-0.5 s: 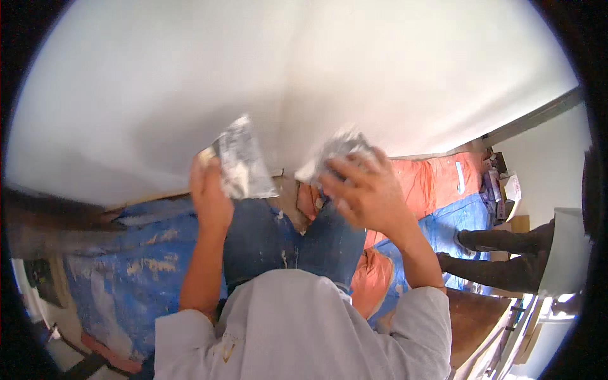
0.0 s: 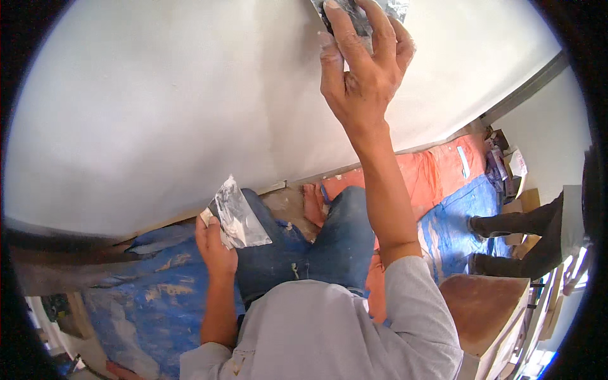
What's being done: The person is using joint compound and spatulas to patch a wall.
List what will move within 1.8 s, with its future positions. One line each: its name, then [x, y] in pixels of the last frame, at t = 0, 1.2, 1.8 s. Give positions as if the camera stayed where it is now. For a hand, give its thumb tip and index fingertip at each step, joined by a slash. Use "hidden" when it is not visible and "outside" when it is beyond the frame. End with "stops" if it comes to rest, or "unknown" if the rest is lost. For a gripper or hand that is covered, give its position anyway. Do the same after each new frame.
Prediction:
metal spatula with dark grip: [361, 13] hidden [308, 121]
right hand: [335, 38]/[339, 5] [331, 20]/outside [293, 139]/[290, 125]

